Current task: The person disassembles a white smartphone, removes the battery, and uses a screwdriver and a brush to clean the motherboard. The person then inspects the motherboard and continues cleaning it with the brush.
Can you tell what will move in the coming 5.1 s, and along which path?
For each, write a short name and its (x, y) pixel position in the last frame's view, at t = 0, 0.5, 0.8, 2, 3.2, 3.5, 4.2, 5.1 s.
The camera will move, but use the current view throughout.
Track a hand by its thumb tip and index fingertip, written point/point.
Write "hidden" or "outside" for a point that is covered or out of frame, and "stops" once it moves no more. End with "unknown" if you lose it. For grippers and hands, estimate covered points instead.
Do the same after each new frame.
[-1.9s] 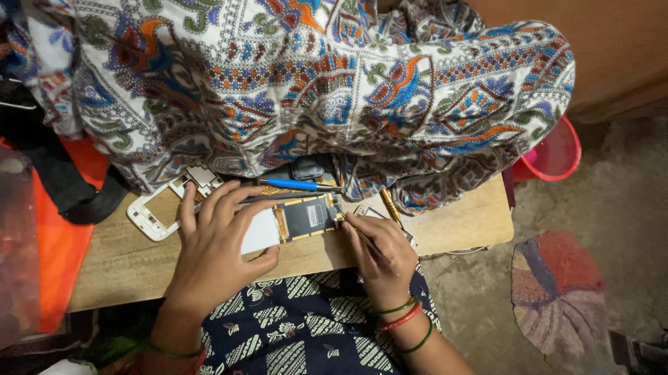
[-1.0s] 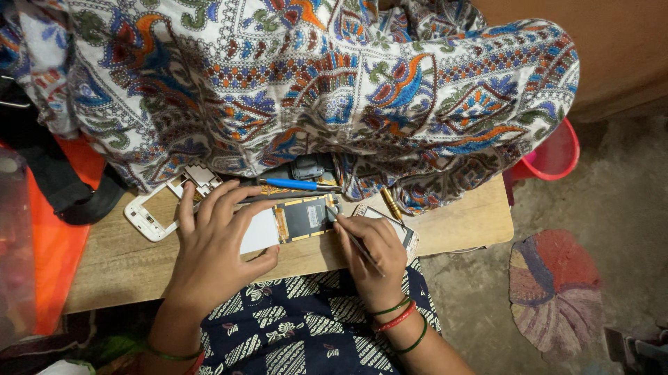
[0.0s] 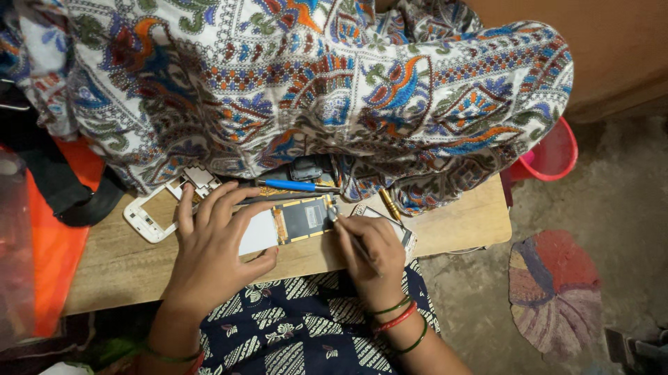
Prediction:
thin metal pry tool: (354, 240) (355, 242) (354, 245) (335, 261) (325, 263) stops
right hand: (339, 229)/(343, 219) (338, 229)/(343, 218) (338, 230)/(342, 221) (307, 250)/(310, 239) (302, 258)/(304, 247) stops

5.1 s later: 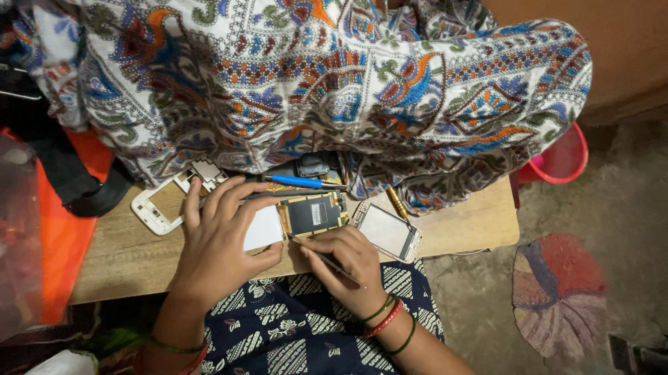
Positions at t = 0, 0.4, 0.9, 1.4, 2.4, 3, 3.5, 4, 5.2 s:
thin metal pry tool: (329, 262) (330, 263) (329, 263) (438, 235) (386, 261) (390, 261) (426, 214) (472, 225) (345, 173)
right hand: (307, 254)/(311, 245) (309, 255)/(311, 245) (308, 254)/(310, 245) (409, 218)/(412, 207) (357, 241)/(366, 235) (365, 244)/(372, 235) (400, 210)/(400, 191) (444, 216)/(442, 203) (360, 187)/(367, 176)

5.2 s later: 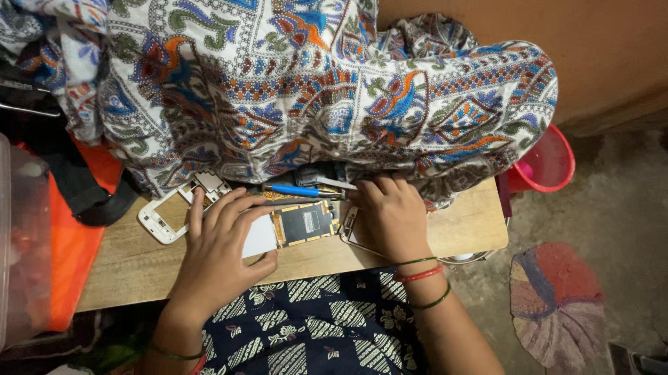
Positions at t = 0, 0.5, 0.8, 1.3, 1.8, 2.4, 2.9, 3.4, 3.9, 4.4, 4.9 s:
white-backed LCD panel: (259, 235) (256, 236) (258, 234) (252, 233) (301, 223) (302, 222) (302, 223) (298, 227) (302, 229) (301, 230) (307, 231)
left hand: (275, 253)/(266, 211) (272, 253)/(265, 211) (281, 254)/(261, 195) (261, 256)/(248, 206) (290, 248)/(281, 199) (288, 248)/(275, 198) (290, 253)/(278, 206) (287, 254)/(272, 204) (286, 259)/(268, 203) (287, 259)/(259, 193) (271, 238)/(272, 223)
right hand: (355, 198)/(361, 189) (361, 213)/(357, 185) (296, 256)/(291, 216) (315, 240)/(325, 193) (326, 234)/(321, 197) (323, 243)/(326, 192) (317, 248)/(323, 200) (317, 249)/(322, 202) (319, 249)/(323, 205) (316, 252)/(319, 205) (329, 234)/(325, 219)

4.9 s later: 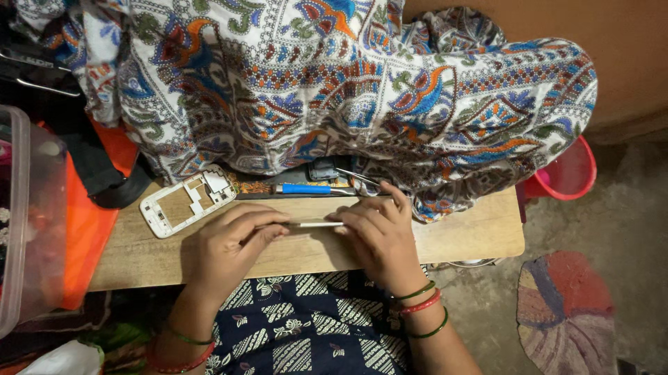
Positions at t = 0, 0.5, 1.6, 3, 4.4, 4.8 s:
phone motherboard: (312, 224) (299, 220) (299, 220) (302, 223) (296, 225) (295, 224)
white-framed touchscreen glass: hidden (350, 209) (364, 220) stops
gold screwdriver: (410, 208) (410, 208) (410, 208) (403, 208) (368, 258) (356, 251)
left hand: (282, 229)/(283, 214) (265, 218)/(269, 210) (268, 215)/(269, 196) (306, 248)/(285, 197) (300, 251)/(286, 198) (299, 250)/(283, 199)
right hand: (341, 229)/(338, 213) (342, 230)/(345, 203) (360, 247)/(374, 211) (408, 205)/(411, 211) (353, 250)/(355, 246) (343, 243)/(352, 236)

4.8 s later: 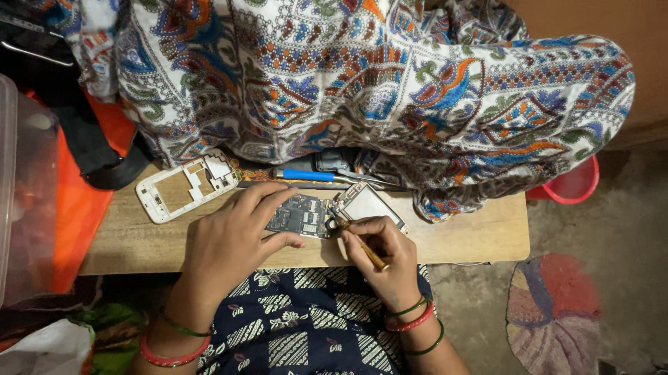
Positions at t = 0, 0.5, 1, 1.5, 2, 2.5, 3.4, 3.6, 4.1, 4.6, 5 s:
gold screwdriver: (365, 248) (368, 247) (373, 246) (367, 246) (367, 248) (367, 247) (369, 242) (354, 247) (342, 242) (322, 239) (324, 237)
left hand: (302, 243)/(289, 189) (301, 244)/(289, 188) (300, 242)/(287, 186) (301, 243)/(288, 186) (301, 243)/(287, 182) (301, 244)/(287, 183) (300, 242)/(285, 180) (300, 242)/(284, 179) (296, 244)/(285, 177) (279, 242)/(272, 189) (279, 241)/(275, 189)
right hand: (347, 237)/(356, 231) (350, 236)/(356, 231) (356, 234)/(364, 235) (349, 233)/(358, 234) (348, 233)/(356, 236) (349, 234)/(356, 235) (356, 238)/(364, 228) (338, 243)/(346, 232) (322, 239)/(330, 230) (308, 246)/(317, 232) (309, 245)/(317, 230)

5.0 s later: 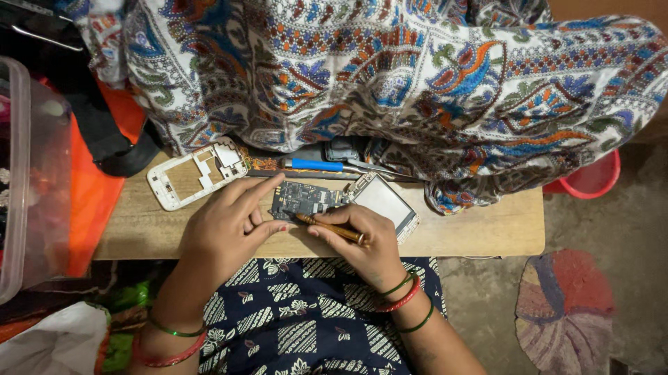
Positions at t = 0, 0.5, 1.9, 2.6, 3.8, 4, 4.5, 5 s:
gold screwdriver: (330, 227) (332, 227) (329, 227) (331, 227) (362, 211) (401, 205) (466, 202) (407, 185)
right hand: (315, 235)/(322, 219) (315, 234)/(321, 218) (314, 232)/(321, 218) (313, 233)/(321, 220) (350, 212)/(347, 194) (389, 207)/(387, 193) (454, 199)/(453, 197) (412, 198)/(421, 187)

